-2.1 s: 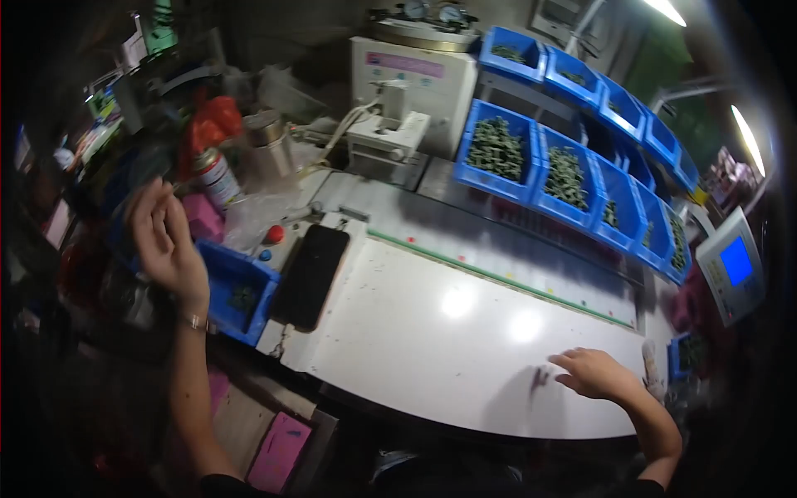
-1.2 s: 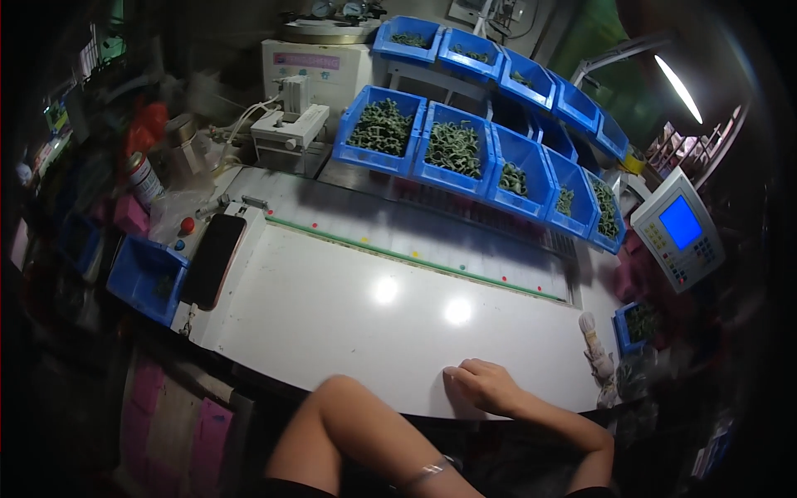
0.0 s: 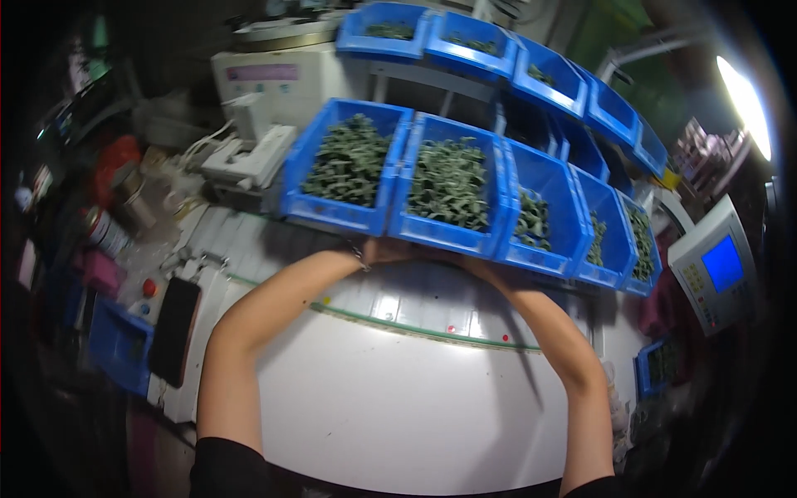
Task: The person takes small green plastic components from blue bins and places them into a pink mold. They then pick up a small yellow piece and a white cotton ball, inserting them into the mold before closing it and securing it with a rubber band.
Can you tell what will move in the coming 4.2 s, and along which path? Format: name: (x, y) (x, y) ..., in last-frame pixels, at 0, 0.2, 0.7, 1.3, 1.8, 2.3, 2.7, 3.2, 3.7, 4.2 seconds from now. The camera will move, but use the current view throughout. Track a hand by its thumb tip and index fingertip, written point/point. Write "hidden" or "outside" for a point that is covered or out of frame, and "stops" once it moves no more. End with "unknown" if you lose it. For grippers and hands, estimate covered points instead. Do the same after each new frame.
row of pink molds: (441, 253) (442, 254) (302, 416) (177, 476) (175, 448) (179, 446) (184, 443) (184, 443) hidden hidden
pink rubber mold: hidden hidden hidden outside outside outside outside outside (322, 468) (449, 394)
pink rubber mold: hidden hidden hidden outside outside outside outside outside (280, 465) (379, 376)
pink rubber mold: hidden hidden hidden outside outside outside outside outside (245, 452) (343, 361)
black rubber band: hidden hidden hidden (157, 496) (157, 496) (157, 496) (157, 496) (210, 488) (326, 444) (456, 375)
black rubber band: hidden hidden hidden hidden outside outside outside (193, 495) (279, 452) (386, 358)
left hand: (419, 251)/(420, 231) (422, 278)/(406, 239) (313, 425)/(281, 387) (205, 489)/(165, 472) (193, 463)/(156, 449) (196, 474)/(158, 455) outside outside (271, 472)/(267, 433) (399, 472)/(405, 462)
right hand: (461, 266)/(478, 223) (433, 278)/(448, 231) (341, 434)/(318, 370) (197, 488)/(160, 454) (187, 460)/(161, 432) (191, 465)/(162, 435) (190, 497)/(155, 477) outside/(140, 487) (340, 477)/(321, 429) (439, 415)/(476, 367)

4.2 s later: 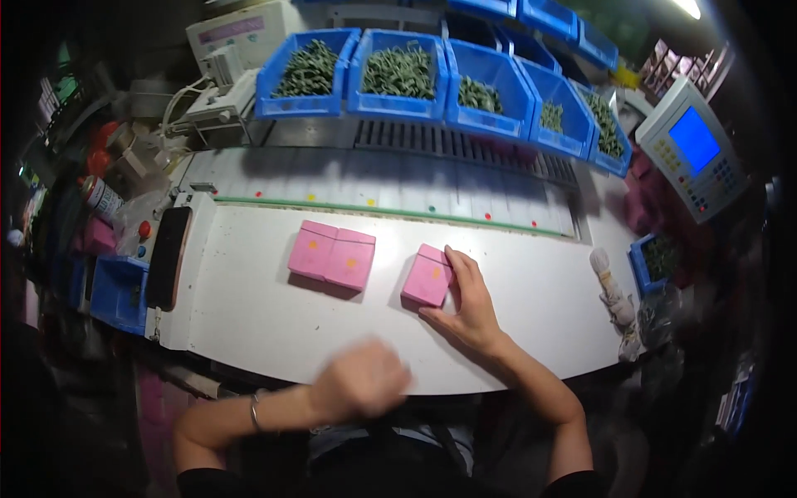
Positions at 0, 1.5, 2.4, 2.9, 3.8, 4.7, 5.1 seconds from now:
pink rubber mold: (428, 278) (428, 329) (423, 327) (406, 324) (425, 335) (411, 352) (411, 363)
black rubber band: (433, 260) (428, 314) (437, 307) (448, 274) stops
left hand: (394, 375)/(396, 360) (452, 358)/(407, 291) (437, 361)/(408, 297) (396, 330)/(393, 306) (392, 314)/(447, 322) (382, 305)/(426, 299) (407, 317)/(434, 318)
right hand: (425, 308)/(450, 247) (468, 337)/(462, 300) (461, 310)/(464, 303) (456, 318)/(461, 282) (421, 361)/(442, 313) (448, 323)/(446, 294) (426, 301)/(405, 308)

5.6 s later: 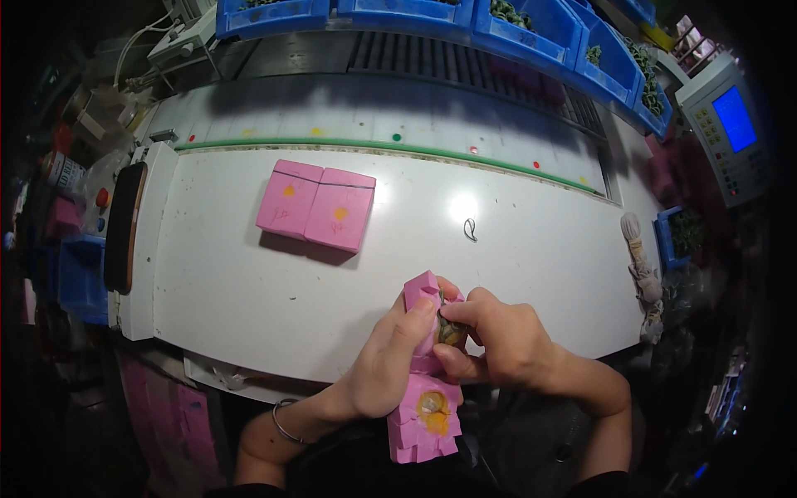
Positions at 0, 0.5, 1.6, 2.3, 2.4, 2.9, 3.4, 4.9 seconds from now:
pink rubber mold: (425, 366) (426, 373) (411, 394) (411, 393) (411, 391) (404, 401) (389, 390) (421, 285)
small green molded piece: (450, 327) (454, 338) (501, 300) (437, 335) (438, 340) (425, 343) (400, 344) hidden
left hand: (421, 298)/(456, 299) (430, 309)/(465, 310) (425, 337)/(449, 322) (424, 358)/(443, 331) (423, 359)/(438, 330) (417, 356)/(440, 309) (404, 345)/(424, 281) (364, 271)/(444, 260)
right hand: (431, 352)/(445, 312) (433, 363)/(455, 328) (465, 345)/(496, 298) (481, 331)/(468, 319) (479, 338)/(468, 332) (464, 347)/(454, 330) (427, 341)/(414, 323) (458, 328)/(449, 264)

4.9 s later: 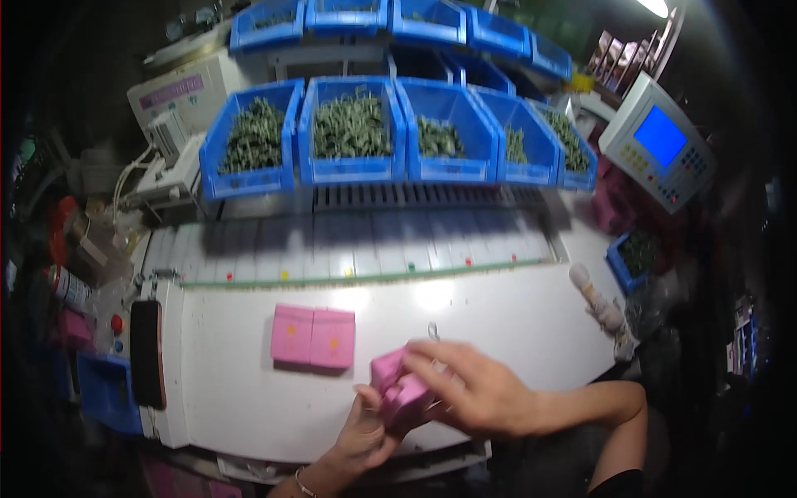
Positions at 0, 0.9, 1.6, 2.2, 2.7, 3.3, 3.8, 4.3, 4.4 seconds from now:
pink rubber mold: (401, 386) (470, 428) (434, 407) (418, 398) (420, 397) (419, 405) (431, 393) (407, 408) (401, 405)
tied white cloth bundle: (596, 299) (596, 299) (587, 296) (458, 370) (459, 374) (468, 372) (488, 380) stops
left hand: (361, 386)/(417, 360) (469, 408)/(469, 360) (415, 365)/(433, 354) (402, 362)/(418, 344) (392, 353)/(418, 340) (393, 349)/(427, 349) (461, 404)/(427, 361) (370, 370)/(420, 370) (348, 363)/(411, 365)
right hand: (432, 409)/(415, 372) (474, 359)/(447, 381) (599, 300)/(605, 281) (483, 400)/(444, 368) (471, 395)/(428, 368) (457, 389)/(428, 382) (462, 392)/(445, 371) (441, 444)/(423, 435) (434, 458)/(420, 442)

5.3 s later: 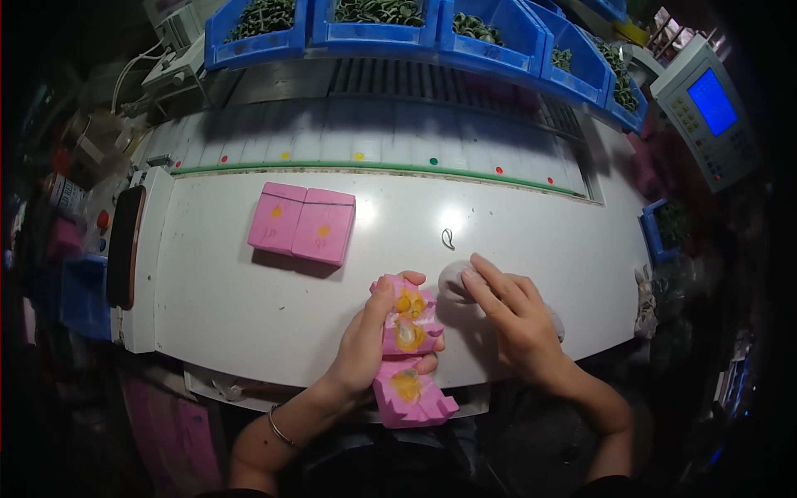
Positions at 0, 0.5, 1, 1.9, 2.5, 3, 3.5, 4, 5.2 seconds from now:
pink rubber mold: (411, 351) (418, 347) (415, 338) (418, 329) (443, 343) (399, 320) (401, 323) (412, 346) (416, 353)
black rubber band: (447, 239) (447, 239) (447, 239) (447, 239) (447, 239) (448, 240) (443, 244) (441, 293) (475, 294)
tied white cloth bundle: (496, 303) (472, 309) (486, 319) (507, 324) stops
left hand: (383, 275)/(425, 283) (390, 272)/(441, 304) (382, 265)/(428, 275) (391, 276)/(422, 272) (458, 398)/(444, 274) (422, 334)/(411, 289) (429, 342)/(420, 277) (436, 378)/(435, 300) (434, 392)/(431, 319)
right hand: (489, 318)/(470, 273) (462, 331)/(438, 295) (465, 343)/(445, 310) (490, 342)/(470, 307) (453, 371)/(461, 305) (453, 239)/(458, 228) (445, 237)/(458, 227) (440, 285)/(444, 285) (461, 311)/(454, 275)

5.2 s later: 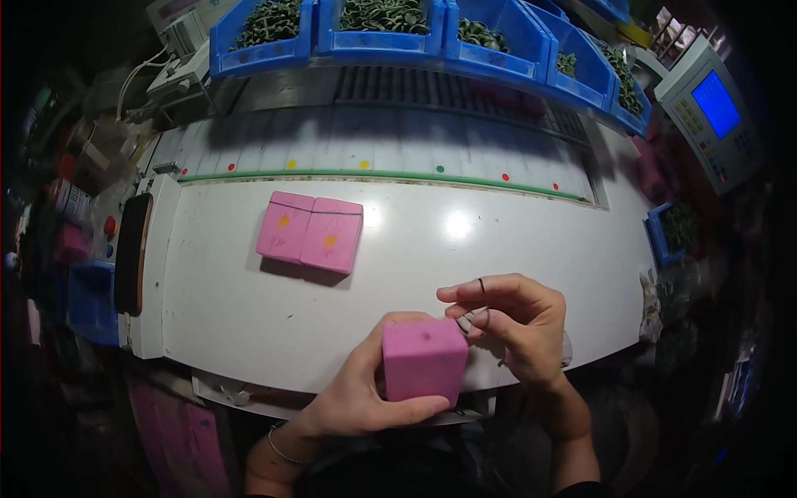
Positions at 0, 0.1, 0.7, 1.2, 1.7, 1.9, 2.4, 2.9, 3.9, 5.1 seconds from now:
pink rubber mold: (425, 360) (411, 339) (422, 356) (399, 350) (376, 321) (341, 307) (169, 135) (189, 127) hidden hidden
pink rubber mold: (331, 235) (331, 235) (331, 235) (331, 235) (331, 235) (331, 235) (331, 235) (331, 235) (393, 319) (383, 333)
black rubber band: (483, 303) (486, 315) (440, 348) (416, 345) hidden hidden hidden hidden hidden hidden
black rubber band: (336, 213) (336, 213) (336, 213) (336, 213) (336, 213) (336, 213) (336, 213) (336, 213) (392, 298) hidden
left hand: (442, 398)/(439, 327) (431, 383)/(419, 314) (422, 389)/(424, 333) (402, 383)/(402, 336) (331, 288)/(389, 309) (304, 283)/(353, 281) (169, 141)/(174, 136) (199, 122)/(176, 126) (388, 302)/(414, 286) (357, 307)/(410, 304)
right hand: (469, 319)/(463, 283) (477, 332)/(469, 291) (439, 372)/(432, 324) (428, 359)/(415, 321) (401, 319)/(387, 271) (390, 304)/(387, 242) (405, 300)/(398, 257) (354, 294)/(360, 208) (440, 300)/(436, 272) (397, 366)/(387, 293)

